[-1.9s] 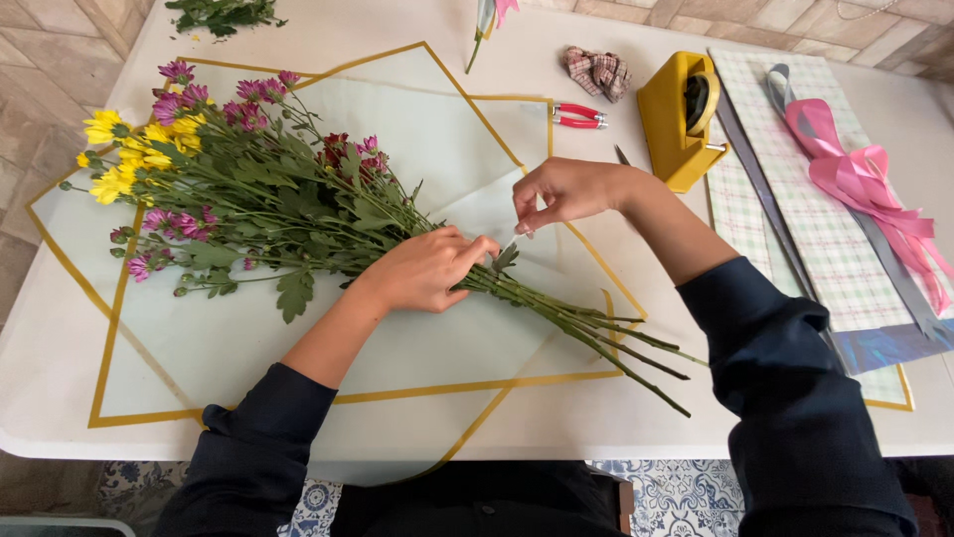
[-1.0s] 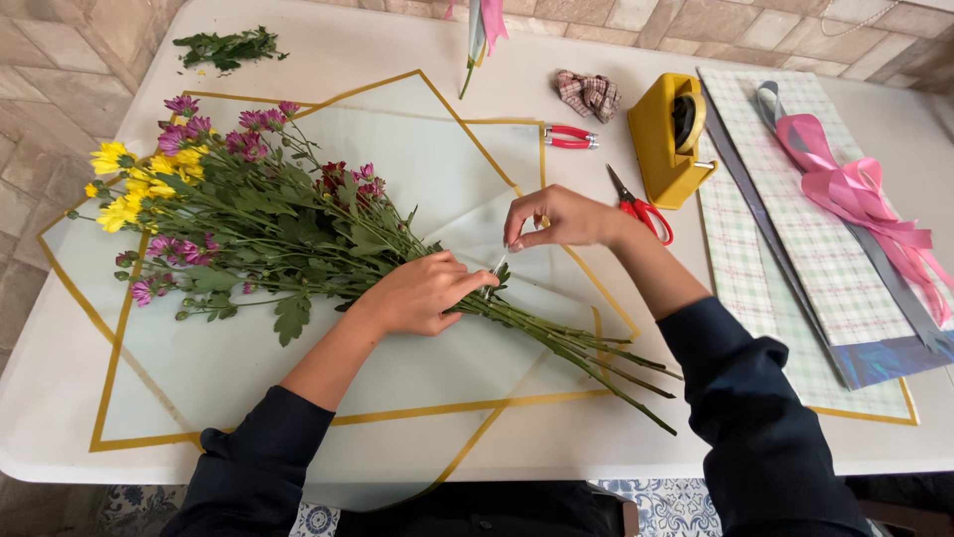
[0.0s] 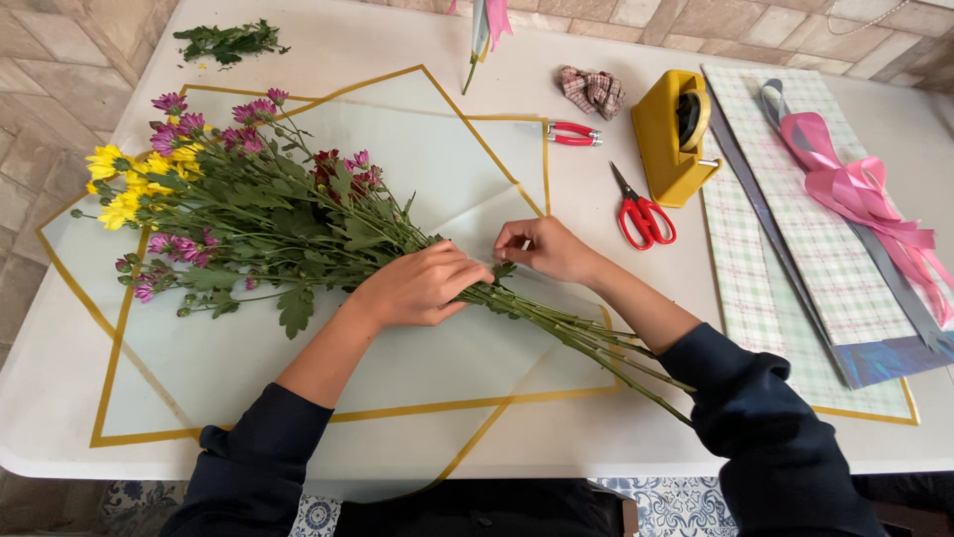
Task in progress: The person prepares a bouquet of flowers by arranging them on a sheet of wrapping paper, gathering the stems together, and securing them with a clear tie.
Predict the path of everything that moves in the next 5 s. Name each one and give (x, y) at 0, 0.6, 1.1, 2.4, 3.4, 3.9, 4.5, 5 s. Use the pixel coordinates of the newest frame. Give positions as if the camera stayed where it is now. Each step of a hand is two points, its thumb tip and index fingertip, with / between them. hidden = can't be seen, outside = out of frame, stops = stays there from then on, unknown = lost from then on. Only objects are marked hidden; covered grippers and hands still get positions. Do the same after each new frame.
strip of clear tape: (492, 274) (500, 275) (488, 293) (478, 301) stops
left hand: (465, 303)/(482, 281) (469, 296)/(489, 277) (471, 292)/(484, 274) (466, 297)/(490, 268) (463, 305)/(490, 265) (463, 304)/(495, 246) (465, 307)/(490, 254) (468, 312)/(482, 268)
right hand: (500, 257)/(497, 257) (519, 272)/(512, 276) (509, 289)/(496, 300) (469, 329)/(473, 322) (527, 314)/(520, 312) (488, 310)/(489, 290) (485, 297)/(486, 291) (483, 301)/(487, 295)

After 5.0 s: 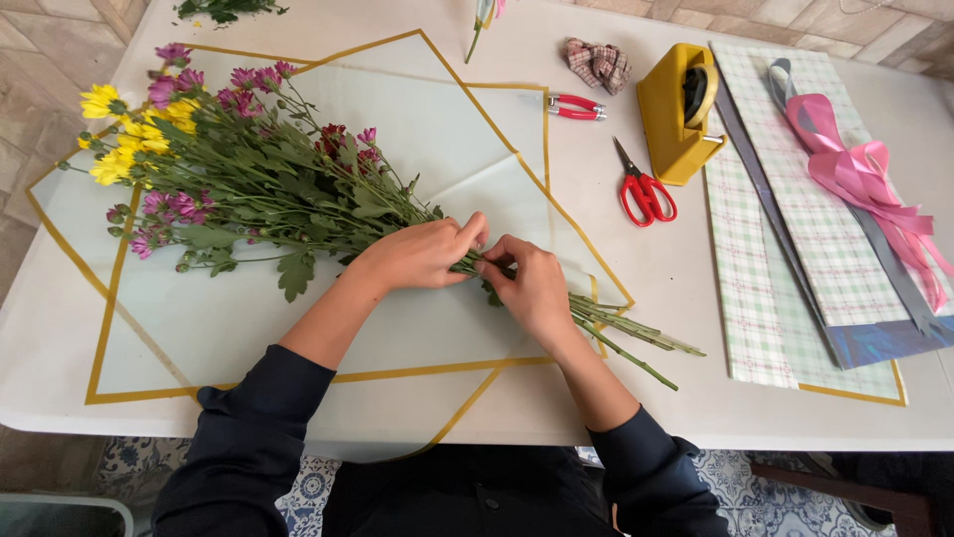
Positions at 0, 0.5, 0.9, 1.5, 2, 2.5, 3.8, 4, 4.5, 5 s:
bunch of yellow and purple flowers: (325, 203) (324, 202) (311, 201) (314, 200) (290, 155) (311, 190) (329, 189) (329, 189) (328, 191) (339, 187)
strip of clear tape: (477, 263) (488, 264) (489, 257) (492, 246) (494, 237) (482, 245) stops
left hand: (468, 280)/(482, 236) (458, 282)/(477, 233) (431, 355)/(437, 309) (421, 362)/(423, 310) (419, 362)/(418, 311) (416, 365)/(415, 310) (503, 348)/(509, 297) stops
right hand: (483, 269)/(487, 263) (503, 251)/(490, 245) (481, 287)/(475, 244) (481, 277)/(489, 243) (484, 250)/(502, 230) (505, 284)/(504, 219) (648, 233)/(606, 199) (617, 269)/(609, 216) (573, 295)/(561, 277) (580, 288)/(562, 277)

